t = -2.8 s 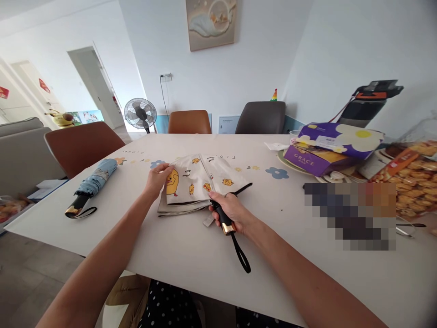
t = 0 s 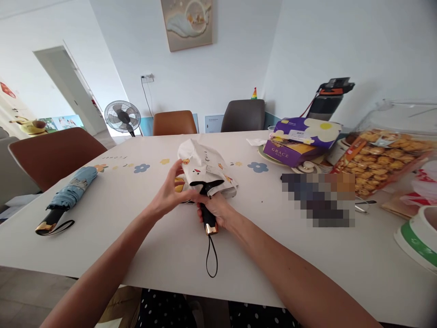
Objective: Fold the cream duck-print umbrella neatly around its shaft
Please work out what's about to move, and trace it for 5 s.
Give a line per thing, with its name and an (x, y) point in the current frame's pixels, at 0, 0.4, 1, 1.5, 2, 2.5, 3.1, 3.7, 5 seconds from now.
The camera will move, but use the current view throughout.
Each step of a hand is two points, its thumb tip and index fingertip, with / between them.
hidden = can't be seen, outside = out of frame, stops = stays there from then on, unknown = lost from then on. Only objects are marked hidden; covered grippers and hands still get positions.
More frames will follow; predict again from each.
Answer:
cream duck-print umbrella: (203, 178) (204, 179) (203, 181) (198, 183) (198, 169) (200, 178) stops
left hand: (193, 188)/(184, 159) (172, 176)/(177, 168) (188, 189)/(202, 178) (189, 193)/(206, 183) (178, 190)/(178, 170) (181, 186)/(183, 179) (192, 184)/(194, 190) (189, 185)/(196, 187) (189, 171)/(190, 158)
right hand: (192, 198)/(197, 197) (191, 198)/(199, 199) (195, 198)/(199, 194) (191, 197)/(195, 200) (195, 192)/(200, 186) (197, 195)/(204, 196) (192, 192)/(197, 198) (197, 189)/(201, 193) (195, 199)/(199, 202)

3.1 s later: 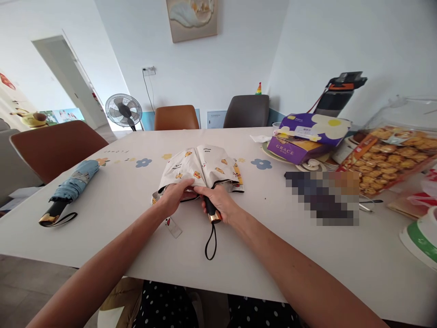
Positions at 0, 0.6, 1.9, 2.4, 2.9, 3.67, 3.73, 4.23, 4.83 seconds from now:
cream duck-print umbrella: (203, 178) (203, 177) (202, 176) (203, 178) (193, 180) (205, 175) (206, 175) (206, 173) (204, 172)
left hand: (194, 179)/(197, 186) (191, 180)/(198, 183) (192, 166)/(192, 153) (198, 153)/(201, 141) (205, 148)/(207, 147) (156, 155)/(155, 151) (161, 155)/(160, 152) (208, 161)/(204, 162) (203, 157)/(200, 154)
right hand: (194, 187)/(200, 193) (199, 184)/(203, 189) (198, 195)/(202, 197) (197, 199)/(201, 199) (196, 202)/(198, 198) (198, 195)/(204, 192) (199, 195)/(204, 191) (197, 196)/(204, 186) (194, 188)/(195, 188)

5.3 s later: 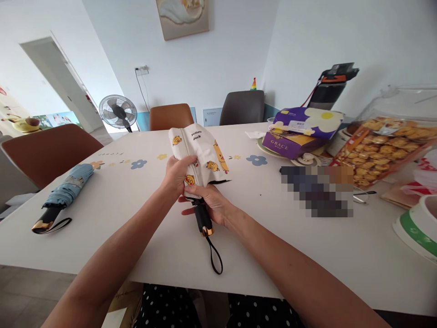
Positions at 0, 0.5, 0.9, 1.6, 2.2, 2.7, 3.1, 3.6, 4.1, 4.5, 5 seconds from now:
cream duck-print umbrella: (196, 174) (190, 188) (213, 159) (199, 188) (201, 191) (198, 182) (195, 184) (193, 181) (191, 182) (193, 186) (194, 186)
left hand: (198, 157)/(196, 155) (170, 154)/(165, 155) (167, 163)/(164, 161) (180, 159)/(180, 151) (218, 156)/(219, 154) (162, 132)/(166, 130) (168, 189)/(173, 172) (148, 186)/(155, 186) (149, 200)/(151, 206) (158, 175)/(162, 173) (174, 158)/(172, 164)
right hand: (185, 187)/(184, 186) (180, 207)/(185, 208) (199, 182)/(205, 189) (184, 201)/(189, 203) (184, 202)/(189, 202) (184, 202)/(189, 204) (185, 203)/(189, 203) (186, 198)/(191, 198) (187, 190)/(194, 196) (188, 200)/(195, 199) (188, 199)/(194, 198)

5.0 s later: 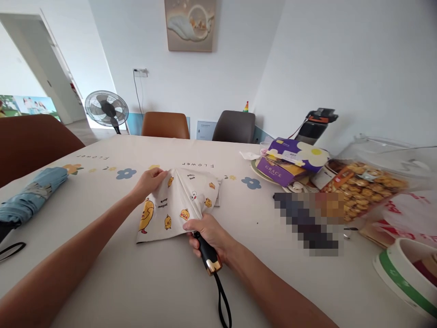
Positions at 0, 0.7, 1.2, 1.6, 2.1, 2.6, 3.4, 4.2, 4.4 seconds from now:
left hand: (169, 173)/(165, 179) (156, 174)/(159, 181) (145, 180)/(144, 183) (144, 182)/(148, 179) (147, 176)/(145, 176) (194, 175)/(190, 178) (210, 175)/(208, 170) (200, 165)/(203, 163) (198, 154)/(200, 153)
right hand: (183, 227)/(190, 226) (184, 230)/(191, 227) (185, 226)/(193, 226) (184, 218)/(190, 223) (181, 224)/(189, 226) (180, 225)/(188, 227) (180, 228)/(189, 228) stops

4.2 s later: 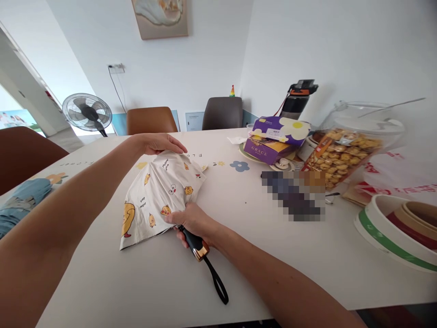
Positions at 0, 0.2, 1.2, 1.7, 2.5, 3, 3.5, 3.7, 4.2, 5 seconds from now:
left hand: (182, 154)/(185, 152) (178, 143)/(181, 142) (203, 181)/(205, 180) (186, 154)/(192, 155) (120, 206)/(120, 210) (116, 207)/(122, 208) (133, 176)/(134, 179) (134, 178)/(133, 182) (133, 184)/(133, 191) (146, 186)/(150, 181)
right hand: (165, 219)/(176, 218) (166, 218)/(175, 217) (165, 220)/(174, 217) (167, 218)/(173, 215) (173, 194)/(174, 215) (166, 217)/(177, 216) (168, 217)/(176, 215) stops

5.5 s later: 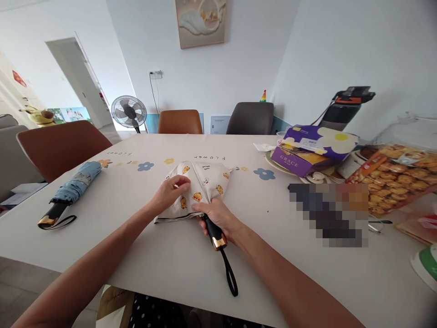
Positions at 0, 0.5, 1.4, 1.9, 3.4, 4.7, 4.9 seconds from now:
cream duck-print umbrella: (203, 195) (205, 194) (205, 187) (201, 188) (191, 203) stops
left hand: (188, 184)/(189, 183) (196, 197)/(194, 184) (199, 164)/(198, 167) (190, 161)/(192, 160) (169, 169)/(166, 167) (137, 192)/(140, 193) (130, 209)/(132, 214)
right hand: (192, 203)/(199, 207) (196, 194)/(200, 204) (195, 211)/(200, 207) (186, 208)/(186, 202) (183, 211)/(183, 214) (190, 198)/(186, 211) (195, 190)/(186, 209)

